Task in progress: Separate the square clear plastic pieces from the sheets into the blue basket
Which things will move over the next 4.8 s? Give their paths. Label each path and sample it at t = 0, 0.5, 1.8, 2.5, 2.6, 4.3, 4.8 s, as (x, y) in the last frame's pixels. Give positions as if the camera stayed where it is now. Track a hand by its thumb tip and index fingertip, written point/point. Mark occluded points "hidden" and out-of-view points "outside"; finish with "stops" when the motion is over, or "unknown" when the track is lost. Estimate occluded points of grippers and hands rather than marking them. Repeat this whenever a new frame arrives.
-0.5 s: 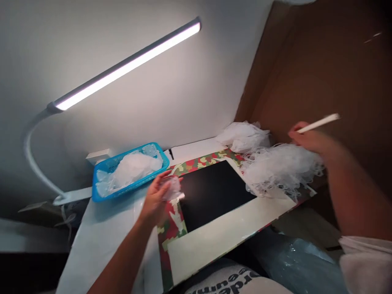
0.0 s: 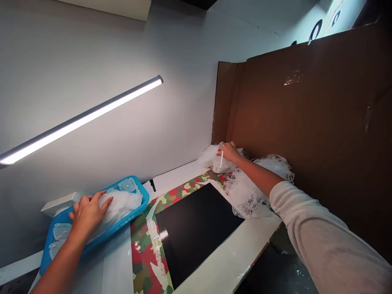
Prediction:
white pen-shaped craft tool: (221, 158) (221, 174) (216, 170) (201, 192) (201, 192) (212, 152) (165, 209)
large translucent plastic sheet: (217, 157) (184, 173) (184, 198) (183, 235) (183, 235) hidden hidden
clear plastic sheet of square pieces: hidden hidden hidden hidden hidden (215, 171) (197, 183)
left hand: (112, 196)/(106, 195) (148, 189)/(161, 191) (171, 189)/(169, 187) (174, 191)/(166, 195) (173, 189)/(167, 192) unknown
right hand: (215, 151)/(218, 152) (202, 166)/(201, 168) (197, 175)/(204, 168) (174, 197)/(179, 189) (172, 195)/(177, 188) (210, 150)/(212, 150) (161, 201)/(168, 189)

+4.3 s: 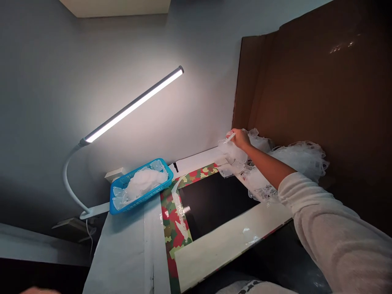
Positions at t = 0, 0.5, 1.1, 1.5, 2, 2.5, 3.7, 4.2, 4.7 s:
white pen-shaped craft tool: (230, 139) (185, 184) (211, 194) (235, 193) (273, 186) (253, 179) (249, 194) (253, 199) (264, 171)
clear plastic sheet of square pieces: (232, 158) (213, 166) (195, 210) (209, 204) (208, 197) (204, 200) (201, 199) stops
square clear plastic piece: hidden hidden hidden hidden hidden hidden (227, 198) (227, 198) (234, 172)
right hand: (228, 137)/(230, 138) (182, 178)/(188, 169) (208, 188)/(211, 186) (234, 184)/(238, 185) (246, 177)/(244, 182) (235, 180)/(234, 183) (239, 205)/(244, 206) (240, 206)/(245, 208) (245, 170)/(247, 174)

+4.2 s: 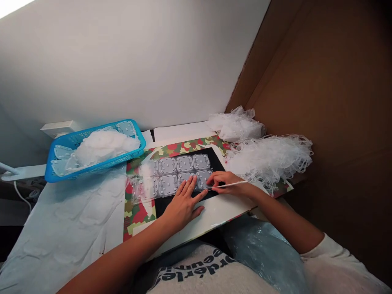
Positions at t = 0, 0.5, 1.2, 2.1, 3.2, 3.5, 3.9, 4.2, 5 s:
white pen-shaped craft tool: (230, 185) (250, 158) (224, 171) (233, 162) (228, 176) (230, 172) (198, 157) (198, 161) (219, 173)
clear plastic sheet of square pieces: (175, 176) (171, 176) (171, 177) (171, 178) (166, 172) (166, 172) (169, 170) (174, 180) (177, 172)
square clear plastic piece: (203, 180) (218, 153) hidden hidden (187, 193) (186, 193) (185, 188) hidden hidden
square clear plastic piece: (202, 162) (202, 162) (202, 162) (208, 157) (177, 190) (178, 191) (177, 188) hidden hidden
left hand: (203, 207)/(209, 191) (200, 208)/(209, 192) (203, 193)/(204, 177) (203, 194)/(205, 178) (160, 173)/(185, 171) (158, 173)/(185, 170) (161, 172)/(185, 171) (154, 166)/(152, 161) (194, 195)/(193, 179)
right hand: (214, 189)/(219, 191) (231, 152)/(232, 157) (210, 175)/(213, 177) (220, 157)/(218, 159) (203, 177)/(209, 181) (205, 169)/(209, 175) (192, 154)/(193, 155) (196, 154)/(198, 151) (202, 174)/(205, 177)

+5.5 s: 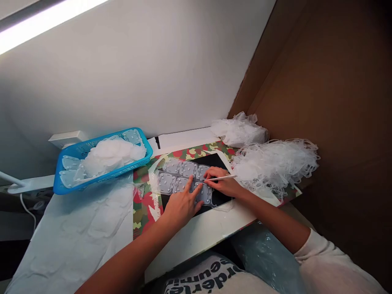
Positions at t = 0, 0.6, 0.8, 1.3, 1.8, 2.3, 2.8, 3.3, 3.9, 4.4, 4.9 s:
white pen-shaped craft tool: (220, 178) (244, 156) (257, 149) (243, 172) (244, 177) (243, 179) (237, 187) (224, 202) (219, 225) (271, 171) (228, 187)
clear plastic sheet of square pieces: (184, 180) (183, 179) (183, 180) (181, 189) (181, 189) (181, 189) (181, 189) (181, 189) (184, 183) (183, 180) (178, 178)
square clear plastic piece: hidden hidden hidden (186, 222) (183, 226) (183, 226) (169, 216) hidden hidden hidden (163, 235)
square clear plastic piece: (203, 172) (216, 155) (234, 143) (210, 195) (206, 204) (208, 209) hidden hidden hidden hidden hidden
square clear plastic piece: (205, 194) (205, 194) (205, 194) (205, 194) (205, 194) (205, 194) (205, 194) (205, 194) (205, 194) (230, 167) (187, 206)
left hand: (201, 201)/(201, 184) (200, 200)/(201, 185) (201, 202)/(201, 184) (200, 197)/(203, 191) (198, 200)/(200, 197) (198, 199)/(198, 201) (178, 196)/(175, 200) (185, 223)/(197, 203) (181, 224)/(197, 203) (188, 216)/(197, 201) (180, 203)/(187, 198)
right hand: (207, 180)/(209, 183) (227, 153)/(228, 158) (241, 144)/(244, 149) (222, 174)/(228, 178) (220, 181)/(226, 183) (220, 183)/(226, 186) (211, 192)/(217, 196) (205, 205)/(210, 208) (204, 207)/(200, 210) (244, 165)/(249, 170) (208, 191)/(215, 194)

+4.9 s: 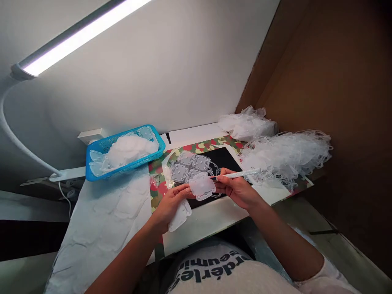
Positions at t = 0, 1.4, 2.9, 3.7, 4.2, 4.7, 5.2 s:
white pen-shaped craft tool: (237, 174) (212, 184) (229, 169) (230, 173) (233, 173) (235, 167) (219, 171)
square clear plastic piece: (179, 215) hidden (165, 211) (166, 215) (168, 211) (184, 199) hidden
square clear plastic piece: (202, 186) hidden (181, 203) (182, 207) (183, 202) hidden hidden
square clear plastic piece: (194, 178) (194, 178) (196, 184) (198, 188) (193, 186) hidden hidden
left hand: (194, 188)/(199, 186) (177, 203)/(190, 187) (184, 184)/(190, 180) (187, 188)/(191, 186) (188, 186)/(190, 183) (190, 185)/(187, 190) (190, 186)/(201, 173)
right hand: (219, 177)/(225, 181) (195, 186)/(200, 189) (208, 173)/(214, 177) (209, 177)/(215, 180) (213, 172)/(217, 177) (216, 166)/(219, 171) (205, 171)/(207, 174)

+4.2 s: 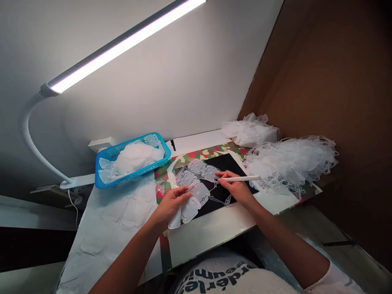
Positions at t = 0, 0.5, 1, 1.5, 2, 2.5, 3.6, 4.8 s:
white pen-shaped craft tool: (239, 179) (241, 173) (225, 177) (224, 180) (262, 159) (294, 154) (242, 180) (227, 179)
square clear plastic piece: (175, 218) (191, 205) hidden hidden hidden hidden (183, 228) (145, 153)
square clear plastic piece: (210, 173) (210, 173) (210, 173) (210, 173) (232, 156) (252, 145) (203, 194) hidden
left hand: (195, 193)/(196, 189) (196, 192)/(194, 197) (195, 192)/(206, 179) (195, 193)/(206, 180) (194, 194)/(206, 180) (196, 189)/(206, 179) (202, 207)/(205, 205) (156, 149)/(159, 140)
right hand: (218, 179)/(223, 183) (222, 173)/(225, 177) (211, 178)/(213, 181) (211, 179)/(214, 183) (242, 154)/(244, 160) (264, 144)/(272, 150) (219, 183)/(225, 187) (221, 169)/(223, 172)

